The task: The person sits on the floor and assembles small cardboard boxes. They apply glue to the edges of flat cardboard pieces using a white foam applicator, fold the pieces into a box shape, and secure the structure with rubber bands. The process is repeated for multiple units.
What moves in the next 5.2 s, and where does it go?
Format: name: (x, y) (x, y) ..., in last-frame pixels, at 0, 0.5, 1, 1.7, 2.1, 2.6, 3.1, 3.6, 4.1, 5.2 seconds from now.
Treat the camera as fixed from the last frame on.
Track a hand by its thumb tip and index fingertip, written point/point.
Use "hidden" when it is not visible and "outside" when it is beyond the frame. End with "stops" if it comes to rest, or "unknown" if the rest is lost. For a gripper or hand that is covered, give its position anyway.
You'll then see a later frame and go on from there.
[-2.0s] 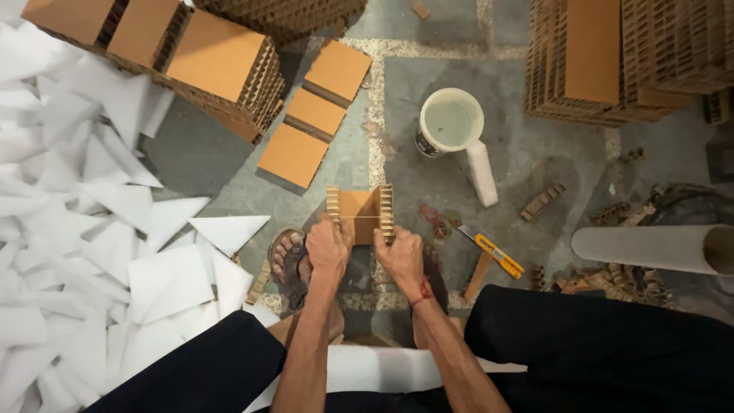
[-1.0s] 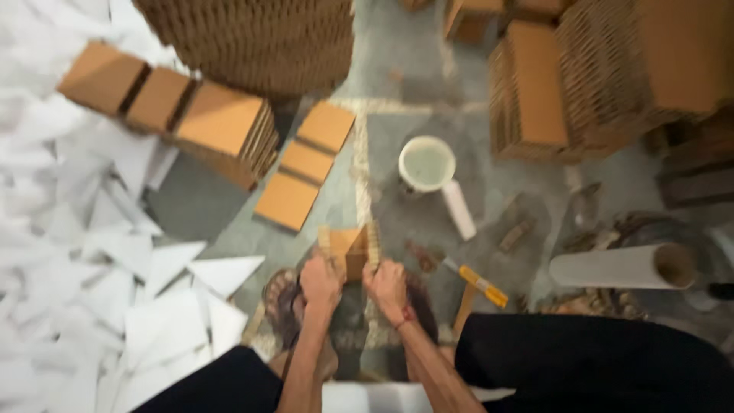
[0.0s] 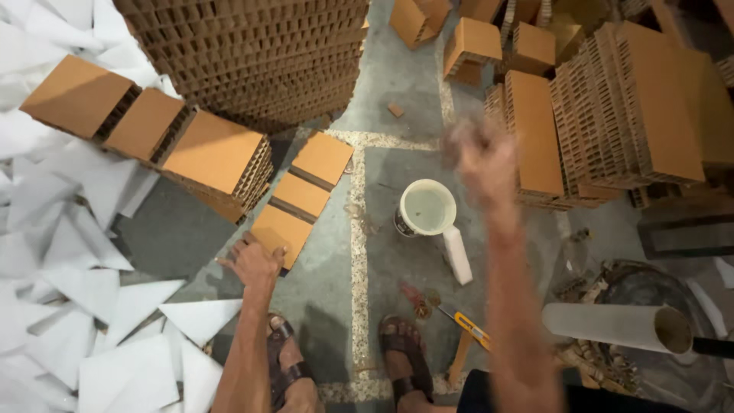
three-panel honeycomb cardboard piece: (302, 196) (325, 223) (335, 261) (328, 253) (330, 254) (330, 254) (322, 266) (325, 268) (330, 283) (338, 280)
white foam glue applicator: (458, 255) (458, 255) (455, 246) (479, 254) (452, 217) (500, 206) (462, 260) (395, 277) (363, 252) (390, 252)
left hand: (285, 251)/(246, 235) (294, 271)/(281, 254) (293, 306)/(284, 290) (263, 294)/(271, 285) (254, 300)/(280, 279) (284, 303)/(292, 286) (285, 311)/(291, 296) (287, 316)/(295, 298) (297, 323)/(302, 302) (294, 324)/(299, 304)
right hand: (464, 133)/(455, 130) (462, 279)/(438, 280) (483, 250)/(464, 256) (486, 242)/(478, 254) (441, 220)/(449, 215) (494, 204)/(492, 209) (468, 255)/(459, 260) (379, 287)/(384, 280) (345, 263)/(351, 253) (375, 273)/(380, 258)

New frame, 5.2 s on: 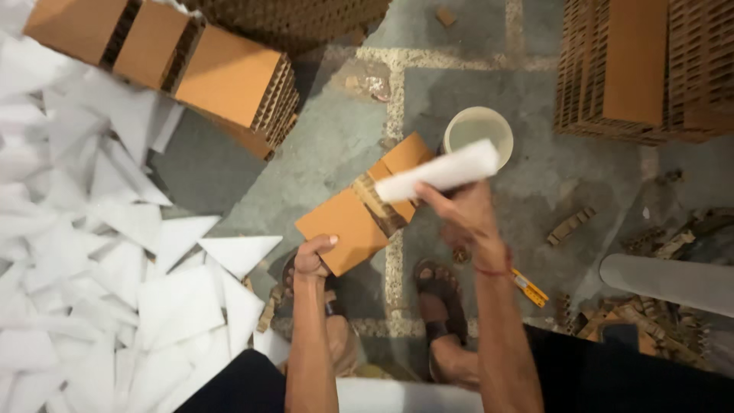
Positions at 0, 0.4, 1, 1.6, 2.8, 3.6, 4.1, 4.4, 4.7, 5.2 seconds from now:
three-panel honeycomb cardboard piece: (378, 197) (372, 193) (362, 193) (368, 192) (358, 189) (354, 202) (365, 201) (372, 208) (371, 204) (384, 209)
white foam glue applicator: (438, 172) (414, 188) (411, 192) (436, 214) (528, 159) (424, 203) (421, 215) (420, 184) (430, 203) (432, 162)
left hand: (331, 239)/(337, 221) (328, 243)/(334, 220) (319, 240)/(327, 221) (317, 237)/(323, 216) (319, 224)/(300, 216) (375, 228)/(334, 173) (378, 234)/(356, 171) (381, 234)/(359, 178) (397, 228)/(354, 179) (392, 237)/(361, 179)
right hand: (420, 193)/(427, 177) (406, 207)/(413, 191) (401, 210)/(408, 197) (425, 228)/(432, 214) (521, 160)/(515, 165) (406, 208)/(413, 201) (404, 216)/(407, 205) (403, 187)/(408, 183) (415, 207)/(419, 198) (416, 171)/(425, 160)

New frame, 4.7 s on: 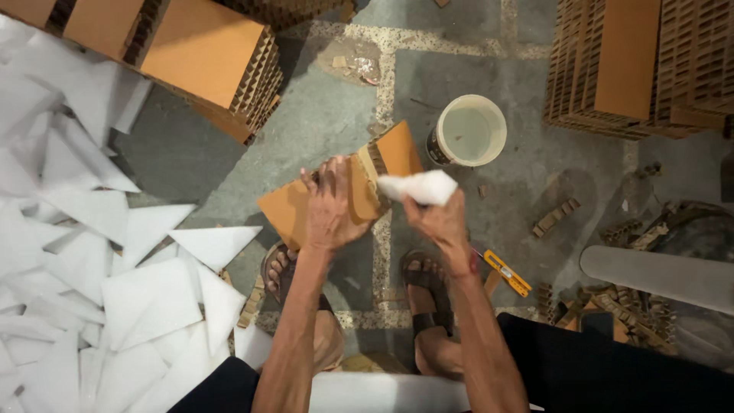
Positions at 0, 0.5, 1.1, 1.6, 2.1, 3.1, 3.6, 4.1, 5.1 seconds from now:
three-panel honeycomb cardboard piece: (354, 186) (368, 192) (368, 195) (371, 198) (358, 190) (358, 190) (352, 184) (333, 161) (328, 145)
white foam glue applicator: (417, 187) (420, 143) (413, 141) (433, 169) (439, 198) (444, 191) (441, 200) (551, 165) (570, 110)
left hand: (382, 211)/(337, 159) (376, 220)/(345, 159) (381, 232)/(349, 167) (381, 230)/(351, 170) (378, 223)/(326, 171) (377, 225)/(327, 170) (374, 218)/(313, 164) (340, 202)/(308, 112) (341, 192)/(307, 89)
right hand: (402, 191)/(407, 182) (403, 153)/(413, 140) (395, 151)/(403, 138) (416, 175)/(424, 168) (428, 211)/(433, 200) (432, 207)/(436, 199) (433, 217)/(431, 208) (521, 167)/(531, 160) (553, 110)/(548, 114)

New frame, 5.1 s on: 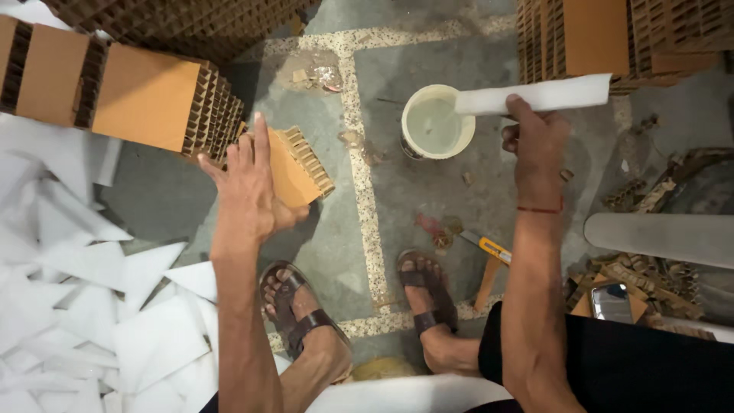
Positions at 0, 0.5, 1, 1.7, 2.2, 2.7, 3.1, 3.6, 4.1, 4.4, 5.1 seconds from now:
three-panel honeycomb cardboard piece: (286, 172) (324, 170) (317, 189) (334, 194) (333, 190) (332, 191) (330, 188) stops
white foam glue applicator: (532, 96) (526, 105) (522, 111) (511, 114) (510, 105) (493, 138) (390, 192) (369, 187) (351, 144) (356, 144) (358, 181)
left hand: (308, 217)/(252, 121) (340, 218)/(306, 102) (323, 226)/(311, 134) (363, 232)/(340, 143) (306, 258)/(259, 190) (303, 256)/(260, 197) (305, 244)/(259, 192) (304, 244)/(260, 193) (307, 240)/(261, 191) (297, 228)/(259, 187) (309, 240)/(263, 190)
right hand: (514, 100)/(511, 103) (507, 107)/(508, 108) (503, 114)/(502, 113) (489, 117)/(492, 119) (483, 116)/(496, 109) (477, 150)/(476, 148) (372, 197)/(377, 188) (357, 188)/(364, 177) (342, 148)/(345, 138) (351, 151)/(357, 148) (342, 197)/(354, 187)

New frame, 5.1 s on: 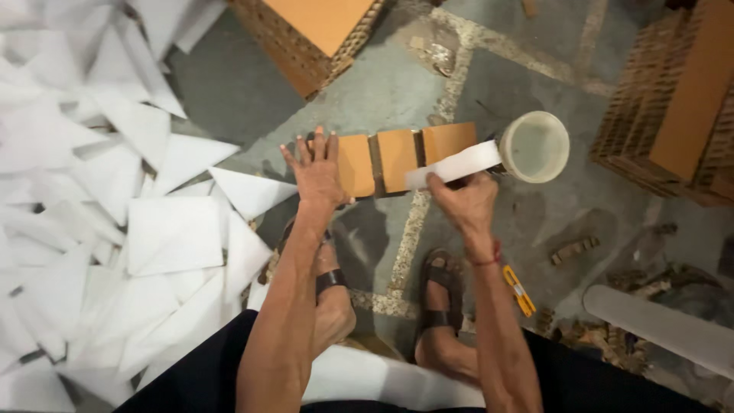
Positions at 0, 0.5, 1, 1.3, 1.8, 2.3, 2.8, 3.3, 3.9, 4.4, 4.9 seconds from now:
white foam glue applicator: (453, 166) (386, 196) (372, 143) (374, 129) (390, 187) (393, 137) (388, 139) (397, 173) (428, 191) (539, 202) (532, 207)
left hand: (352, 202)/(331, 135) (350, 198)/(332, 134) (349, 193)/(335, 135) (346, 181)/(335, 131) (352, 195)/(332, 136) (347, 188)/(336, 129) (354, 181)/(336, 134) (356, 198)/(333, 137) (351, 203)/(330, 134) (349, 203)/(330, 135) (344, 207)/(324, 140)
right hand: (433, 175)/(442, 170) (370, 192)/(379, 188) (359, 139)/(370, 132) (359, 133)/(377, 139) (372, 190)/(382, 186) (382, 151)/(393, 149) (372, 144)/(380, 145) (377, 184)/(387, 181) (406, 197)/(409, 196) (550, 212)/(537, 199) (475, 200)/(474, 200)

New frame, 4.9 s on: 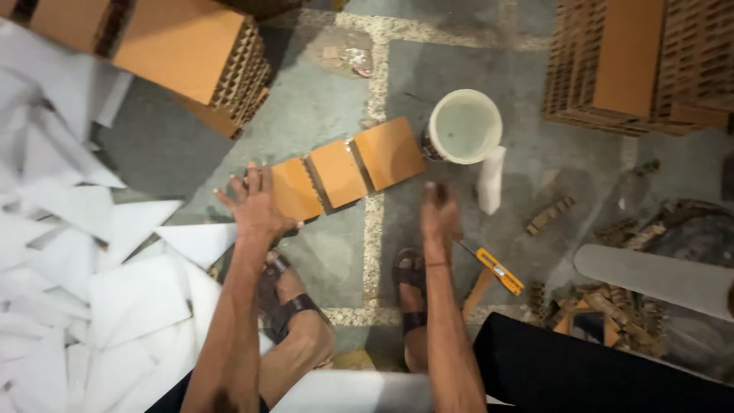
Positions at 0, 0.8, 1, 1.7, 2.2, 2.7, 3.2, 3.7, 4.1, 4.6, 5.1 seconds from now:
three-panel honeycomb cardboard piece: (338, 173) (333, 174) (334, 173) (332, 173) (330, 170) (335, 164) (344, 191) (352, 198) (354, 197) (356, 198) (366, 194)
left hand: (300, 226)/(263, 167) (299, 227)/(262, 165) (300, 227)/(261, 165) (285, 186)/(226, 175) (316, 183)/(284, 167) (333, 180)/(295, 159) (344, 189)/(310, 170) (383, 197)/(314, 167) (381, 194)/(314, 167) (381, 193)/(318, 166) (338, 227)/(334, 197)
right hand: (430, 188)/(433, 187) (375, 177)/(392, 156) (360, 181)/(370, 152) (358, 174)/(374, 141) (353, 176)/(368, 144) (355, 176)/(369, 147) (357, 213)/(380, 184) (392, 224)/(404, 195) (426, 229)/(428, 227) (401, 192)/(394, 196) (400, 209)/(396, 208)

